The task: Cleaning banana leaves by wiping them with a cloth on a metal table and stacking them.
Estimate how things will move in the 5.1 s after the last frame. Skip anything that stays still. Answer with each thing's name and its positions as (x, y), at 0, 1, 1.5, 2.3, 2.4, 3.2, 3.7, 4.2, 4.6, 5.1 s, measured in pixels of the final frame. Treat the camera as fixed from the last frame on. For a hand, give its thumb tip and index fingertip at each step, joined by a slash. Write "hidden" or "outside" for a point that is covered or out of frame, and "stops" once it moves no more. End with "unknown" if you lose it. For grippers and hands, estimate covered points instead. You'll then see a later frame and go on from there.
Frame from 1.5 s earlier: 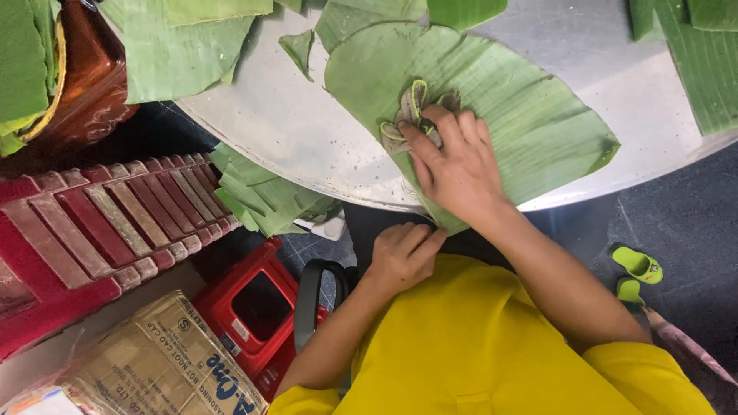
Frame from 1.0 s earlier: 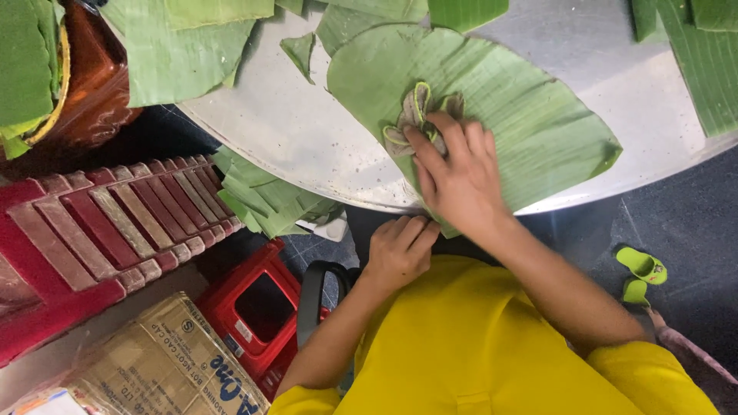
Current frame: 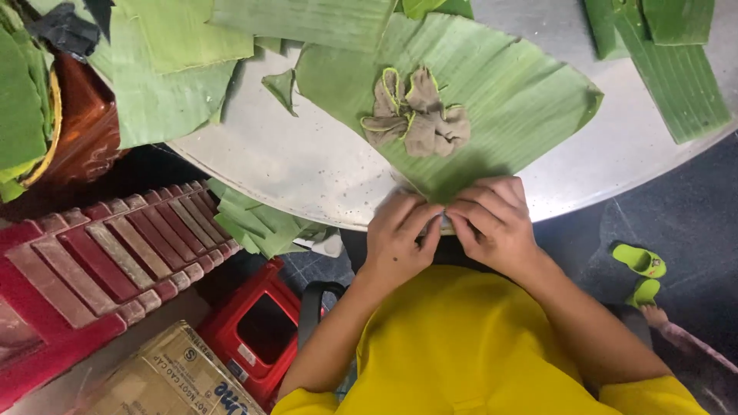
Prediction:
grey cloth with green trim: (417, 114) (417, 114) (417, 114) (403, 102) (404, 103) (402, 100) (394, 99) (390, 104) (389, 106) (386, 109)
large fan-shaped banana leaf: (455, 98) (456, 99) (455, 100) (450, 98) (454, 97) (452, 104) (450, 105) (448, 107) (447, 108) (443, 112)
left hand: (438, 209)/(443, 207) (437, 212)/(444, 217) (436, 211)/(445, 213) (396, 180)/(396, 187) (396, 182)/(396, 191) (384, 206)/(387, 192) (345, 213)/(353, 207) (406, 195)/(407, 201) (397, 213)/(405, 213) (421, 215)/(414, 200)
right hand: (446, 209)/(448, 213) (450, 210)/(451, 220) (451, 209)/(451, 220) (421, 157)/(398, 148) (420, 158)/(398, 149) (397, 138)/(357, 106) (396, 135)/(362, 109) (406, 132)/(380, 112) (399, 128)/(374, 110) (407, 137)/(384, 124)

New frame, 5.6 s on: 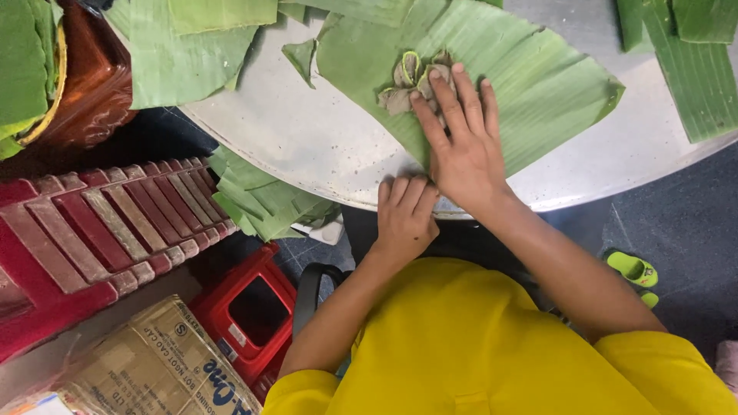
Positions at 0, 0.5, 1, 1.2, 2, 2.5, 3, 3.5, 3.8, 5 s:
grey cloth with green trim: (417, 84) (416, 84) (435, 97) (443, 94) (428, 78) (419, 77) (410, 76) stops
left hand: (424, 194)/(432, 199) (399, 247)/(415, 236) (431, 197)/(430, 177) (441, 187)/(432, 179) (402, 140)/(409, 144) (401, 138)/(406, 143) (386, 141)/(397, 152) (389, 153)/(391, 163) (364, 168)/(368, 173) (416, 209)/(423, 192)
right hand: (446, 127)/(414, 96) (444, 126)/(418, 101) (498, 105)/(492, 74) (502, 103)/(495, 73) (434, 123)/(422, 109) (417, 127)/(401, 105) (399, 118)/(387, 89) (400, 115)/(388, 81) (400, 113)/(388, 80) (416, 108)/(396, 78)

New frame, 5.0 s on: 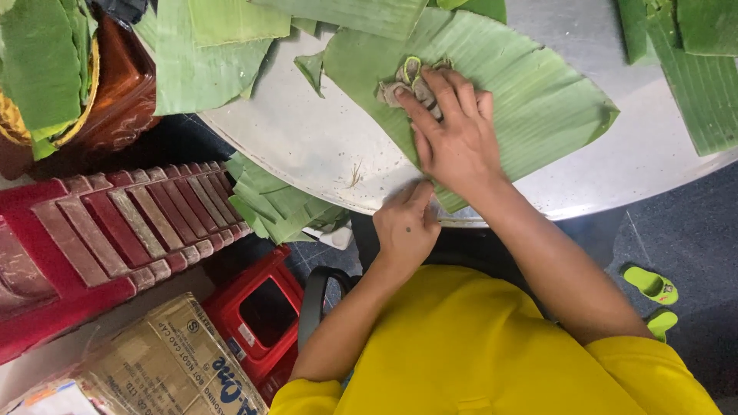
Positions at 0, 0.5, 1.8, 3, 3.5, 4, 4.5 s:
grey cloth with green trim: (413, 88) (405, 90) (532, 120) (471, 137) (468, 89) outside (606, 62)
large fan-shaped banana leaf: (473, 98) (471, 101) (458, 111) (546, 150) (543, 152) (532, 161) (543, 171)
left hand: (420, 218)/(427, 201) (384, 190)/(378, 186) (446, 218)/(452, 205) (479, 218)/(477, 192) (480, 218)/(478, 195) (480, 218)/(482, 196) (458, 233)/(495, 204)
right hand: (420, 120)/(401, 92) (398, 119)/(396, 79) (518, 130)/(519, 143) (473, 143)/(466, 136) (461, 91)/(470, 96) (493, 13)/(502, 10) (609, 78)/(605, 64)

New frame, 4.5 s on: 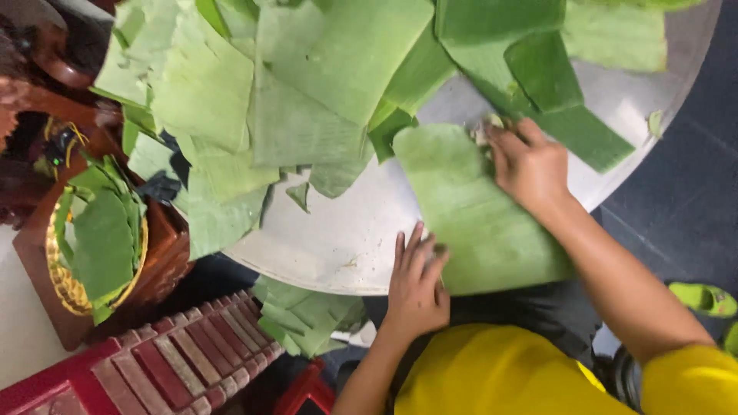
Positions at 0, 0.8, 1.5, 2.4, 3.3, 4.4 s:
grey cloth with green trim: (491, 134) (523, 138) (449, 154) (419, 157) (383, 181) (414, 149)
large fan-shaped banana leaf: (479, 217) (386, 191) (382, 195) (374, 197) (375, 200) (381, 196)
left hand: (437, 283)/(454, 251) (327, 230)/(325, 222) (418, 271)/(420, 259) (411, 266)/(412, 259) (365, 263)/(362, 248) (362, 258)/(362, 248)
right hand: (499, 142)/(491, 135) (539, 142)/(531, 127) (450, 167)/(440, 161) (416, 182)/(417, 179) (393, 188)/(383, 189) (419, 167)/(409, 163)

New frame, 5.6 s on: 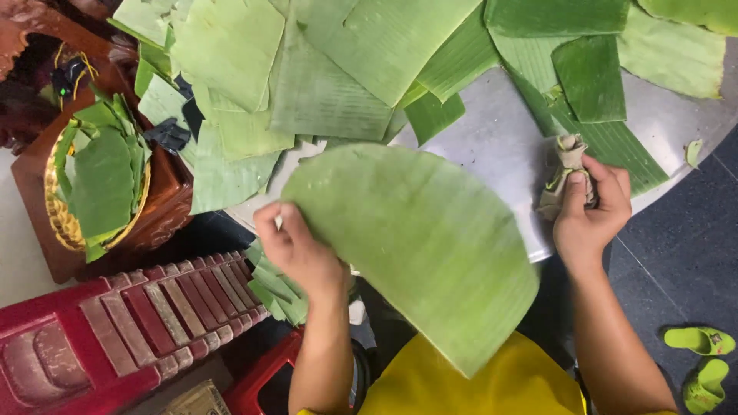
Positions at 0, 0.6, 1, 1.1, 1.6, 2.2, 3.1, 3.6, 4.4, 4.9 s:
grey cloth with green trim: (565, 175) (373, 207) (368, 195) (379, 162) (362, 175) (476, 205) (535, 167) (565, 187) (549, 163) (414, 217)
large fan-shaped banana leaf: (417, 236) (418, 199) (410, 200) (410, 206) (412, 200) (417, 201) (191, 315) (289, 269) (280, 264) (280, 264)
smaller pale banana leaf piece: (398, 37) (398, 37) (398, 37) (398, 37) (398, 37) (398, 37) (398, 37) (381, 23) (395, 250) (422, 207)
narrow dark banana leaf strip: (617, 150) (617, 150) (617, 150) (617, 150) (617, 150) (617, 150) (617, 150) (617, 150) (617, 150) (535, 167)
left hand: (288, 208)/(298, 214) (397, 240)/(334, 181) (401, 237)/(330, 181) (400, 237)/(329, 182) (349, 220)/(336, 185) (409, 257)/(405, 235) (179, 348)/(187, 346) (280, 284)/(257, 275) (373, 223)/(354, 203) (422, 239)/(375, 196)
right hand: (581, 172)/(584, 155) (389, 216)/(379, 205) (383, 194)/(379, 191) (392, 178)/(390, 171) (372, 194)/(368, 197) (484, 226)/(479, 232) (533, 157)/(535, 141) (383, 135)/(380, 101) (545, 181)/(539, 160) (426, 221)/(415, 221)

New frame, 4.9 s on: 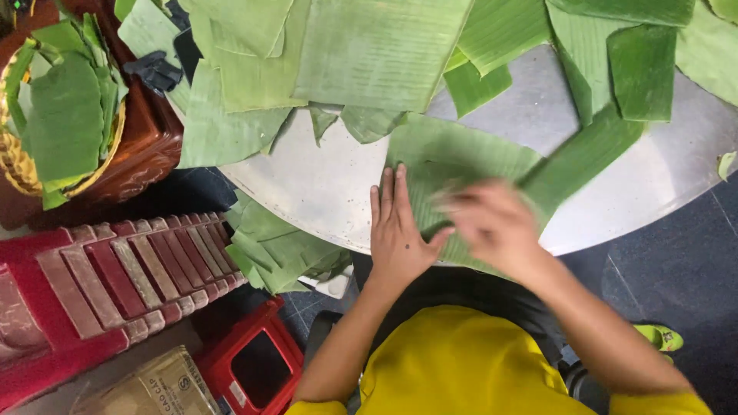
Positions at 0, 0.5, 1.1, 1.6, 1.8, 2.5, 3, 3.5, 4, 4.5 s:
grey cloth with green trim: (457, 201) (429, 144) (427, 154) (426, 148) (425, 149) (437, 137) (404, 122) (415, 141) (432, 168) (454, 235)
smaller pale banana leaf piece: (464, 190) (437, 190) (438, 190) (435, 192) (436, 193) (430, 199) (420, 206) (430, 203) (445, 198) (446, 180)
narrow dark banana leaf strip: (579, 161) (546, 163) stops
left hand: (445, 223)/(405, 172) (457, 228)/(395, 169) (456, 228)/(394, 169) (454, 227)/(392, 169) (455, 228)/(392, 170) (425, 249)/(414, 232) (397, 264)/(405, 254) (395, 264)/(404, 255) (390, 266)/(390, 263) (405, 249)/(400, 237)
right hand: (460, 206)/(450, 205) (429, 180)/(440, 182) (425, 168)/(425, 164) (427, 176)/(432, 170) (425, 168)/(425, 167) (438, 141)/(436, 139) (401, 126)/(413, 134) (419, 162)/(427, 172) (443, 184)/(438, 184) (466, 240)/(463, 246)

